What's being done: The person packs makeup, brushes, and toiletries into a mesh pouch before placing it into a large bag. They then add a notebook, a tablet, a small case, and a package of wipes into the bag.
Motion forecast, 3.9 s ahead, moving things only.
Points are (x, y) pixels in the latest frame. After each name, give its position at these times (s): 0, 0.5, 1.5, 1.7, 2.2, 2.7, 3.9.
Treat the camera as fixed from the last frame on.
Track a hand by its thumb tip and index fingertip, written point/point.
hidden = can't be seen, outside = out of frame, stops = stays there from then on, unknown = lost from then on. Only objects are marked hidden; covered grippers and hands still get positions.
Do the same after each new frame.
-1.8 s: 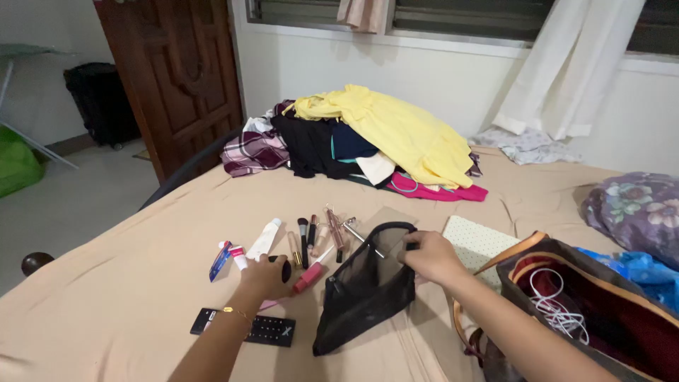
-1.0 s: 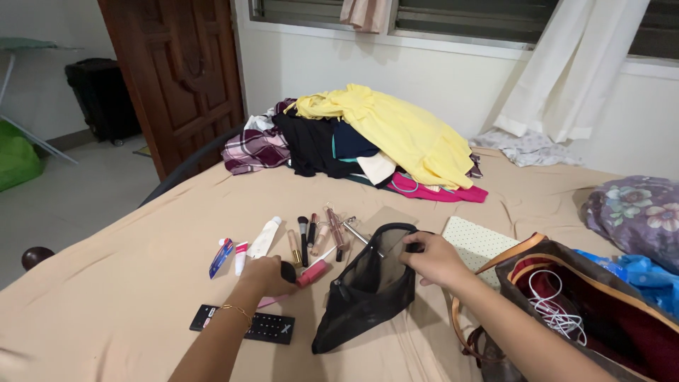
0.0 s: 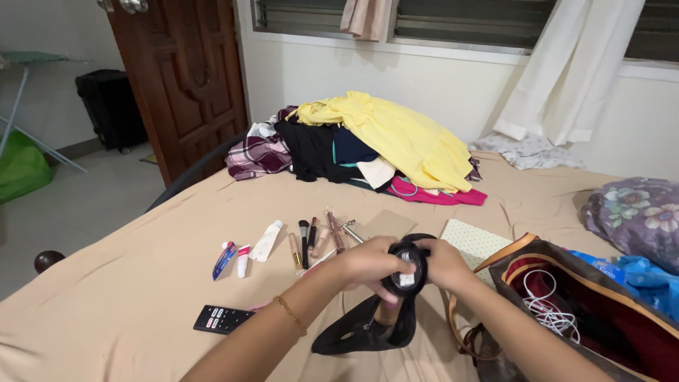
black mesh pouch: (373, 318) (369, 302) (389, 294) (391, 295) (390, 294) (393, 302) (401, 298)
round black compact: (404, 270) (366, 284) (364, 315) stops
pink lip gloss tube: (312, 276) (312, 276) (312, 276) (319, 270) (315, 217) (417, 271) (382, 283)
makeup brush and gold tube: (300, 247) (300, 247) (300, 247) (300, 247) (300, 247) (300, 247) (301, 231)
left hand: (412, 268)/(410, 261) (370, 276)/(363, 271) (313, 247)/(311, 251) (316, 277)/(308, 264) (313, 216)/(305, 221) (403, 268)/(407, 271) (303, 248)/(294, 241)
right hand: (413, 261)/(412, 251) (420, 264)/(411, 250) (444, 257)/(440, 264) (444, 258)/(439, 264) (441, 262)/(437, 264) (449, 269)/(437, 268) (454, 263)/(449, 269)

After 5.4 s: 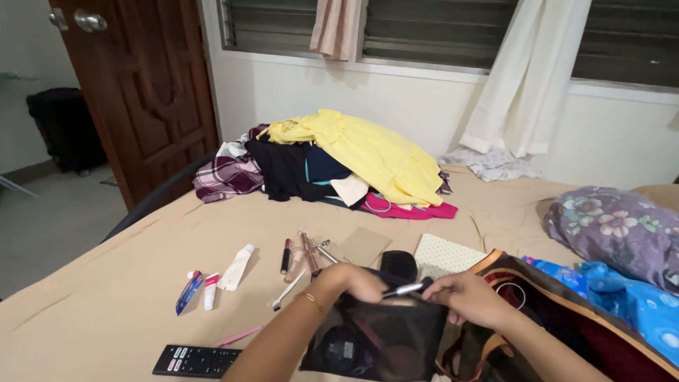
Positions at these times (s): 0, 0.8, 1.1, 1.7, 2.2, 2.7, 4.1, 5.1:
black mesh pouch: (380, 335) (388, 333) (380, 331) (371, 319) (374, 319) (376, 311) (378, 320) (383, 315)
makeup brush and gold tube: (406, 289) (395, 342) (380, 338) (380, 338) (380, 338) (380, 338) (380, 338) hidden
red lip pencil and beige makeup tube: (291, 260) (291, 260) (291, 260) (291, 260) (291, 260) (291, 260) (401, 248) (386, 330)
left hand: (387, 308)/(390, 307) (381, 319)/(375, 310) (383, 311)/(378, 306) (383, 283)/(361, 285) (344, 263)/(344, 262) (298, 259)/(278, 256) (383, 268)/(384, 258) (369, 308)/(368, 304)
right hand: (434, 297)/(427, 299) (431, 298)/(424, 299) (437, 289)/(430, 290) (438, 278)/(427, 278) (433, 282)/(428, 283) (440, 284)/(435, 287) (433, 293)/(426, 292) (431, 293)/(423, 293)

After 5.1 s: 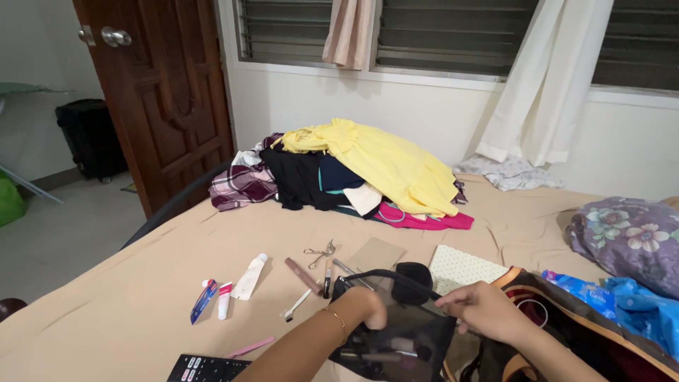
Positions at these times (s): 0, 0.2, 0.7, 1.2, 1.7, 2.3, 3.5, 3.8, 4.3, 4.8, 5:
black mesh pouch: (398, 331) (397, 332) (388, 324) (394, 316) (396, 312) (389, 314) (387, 334) (396, 334) stops
toothpaste and white toiletry tubes: (227, 292) (227, 292) (227, 292) (235, 282) (253, 267) (255, 273) (400, 309) (405, 331) (399, 327) (393, 331) (391, 338)
left hand: (383, 322)/(382, 317) (381, 320)/(380, 316) (335, 242)/(349, 247) (234, 298)/(207, 288) (249, 262)/(242, 274) (257, 278)/(249, 285) (378, 312)/(371, 305) (400, 325)/(390, 317) (405, 324)/(384, 312) (390, 324)/(374, 312) (388, 338)/(384, 316)

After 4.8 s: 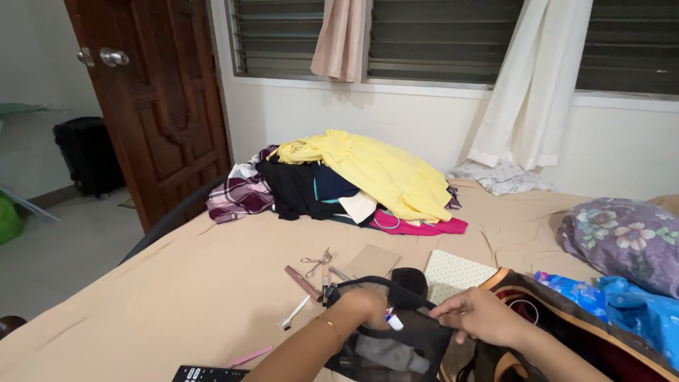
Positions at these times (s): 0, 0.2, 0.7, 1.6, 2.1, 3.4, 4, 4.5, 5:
black mesh pouch: (390, 337) (390, 337) (390, 339) (386, 331) (381, 327) (382, 350) (383, 317) (379, 317) (377, 321)
toothpaste and white toiletry tubes: (392, 337) (389, 344) (387, 345) (381, 341) (381, 341) (375, 360) (375, 322) stops
left hand: (389, 331)/(374, 319) (387, 345)/(383, 323) (386, 330)/(378, 332) (330, 309)/(343, 305) (333, 327)/(339, 301) (352, 378)/(359, 310) (342, 326)/(359, 280) (336, 311)/(358, 280) (332, 318)/(354, 283)
right hand: (443, 321)/(433, 319) (445, 321)/(434, 318) (446, 321)/(435, 319) (448, 320)/(441, 316) (441, 341)/(427, 313) (386, 369)/(390, 361) (393, 347)/(387, 293) (397, 333)/(398, 319) (402, 347)/(389, 327)

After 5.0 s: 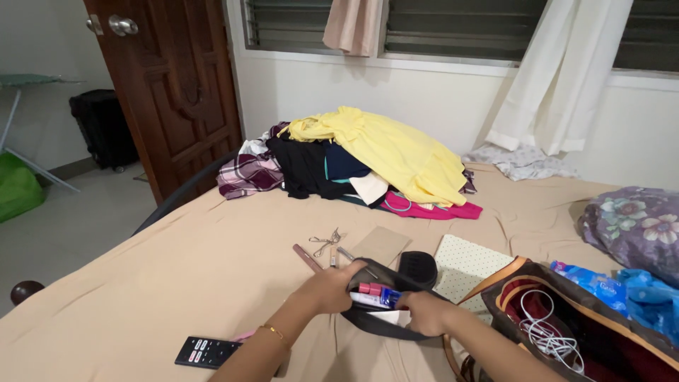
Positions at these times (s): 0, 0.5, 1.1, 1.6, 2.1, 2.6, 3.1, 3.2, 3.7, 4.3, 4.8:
black mesh pouch: (387, 301) (394, 310) (395, 314) (394, 301) (383, 298) (393, 307) (383, 300) (383, 298) (382, 289) (387, 282) (384, 283)
silver makeup pencil: (355, 261) (355, 261) (355, 261) (355, 261) (355, 254) (378, 228) (392, 278) (400, 297) (389, 295) hidden hidden
thin pink eyebrow razor: (244, 337) (244, 337) (244, 337) (244, 337) (244, 337) (244, 337) (244, 337) (244, 337) (244, 337) (244, 337) (259, 331)
left hand: (342, 297)/(365, 264) (352, 313)/(371, 265) (359, 320)/(372, 269) (358, 329)/(379, 291) (356, 321)/(371, 282) (353, 289)/(366, 264) (351, 276)/(360, 253) (353, 276)/(361, 250) (344, 268)/(358, 242) (336, 249)/(344, 236) (272, 332)/(269, 315)
right hand: (411, 328)/(399, 308) (408, 295)/(396, 288) (414, 300)/(408, 302) (388, 270)/(387, 269) (383, 279)/(385, 279) (403, 241)/(400, 248) (417, 295)/(430, 296) (417, 305)/(428, 295) (425, 320)/(411, 282) (432, 287)/(430, 252) (423, 282)/(427, 246)

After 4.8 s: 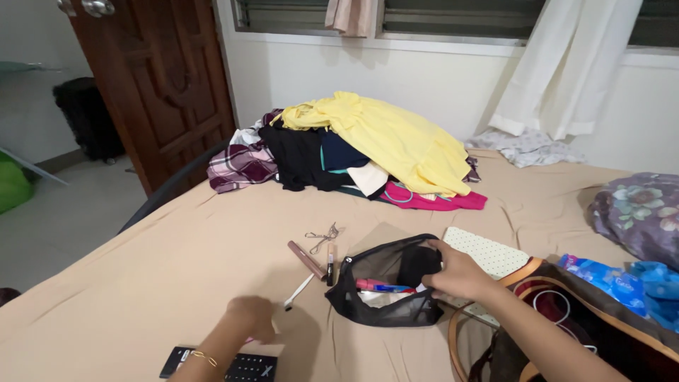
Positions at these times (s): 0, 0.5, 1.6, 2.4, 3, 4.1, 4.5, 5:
black mesh pouch: (385, 283) (385, 283) (386, 286) (390, 285) (392, 288) (400, 290) stops
thin pink eyebrow razor: (253, 338) (327, 234) hidden hidden hidden hidden hidden hidden
rose mascara, concealer stick and white brow brush: (312, 267) (312, 267) (308, 261) (317, 252) (347, 230) (408, 285) (413, 276) (408, 294)
left hand: (267, 336)/(264, 318) (328, 241)/(323, 241) (315, 281)/(309, 273) (337, 256)/(304, 248) (363, 236)/(352, 244) (392, 293)/(379, 292) (394, 287)/(397, 270) (385, 292)/(390, 281)
right hand: (428, 283)/(431, 243) (426, 287)/(429, 244) (427, 290)/(427, 241) (434, 291)/(434, 243) (437, 295)/(436, 247) (451, 288)/(435, 252) (447, 283)/(433, 246) (451, 287)/(433, 248)

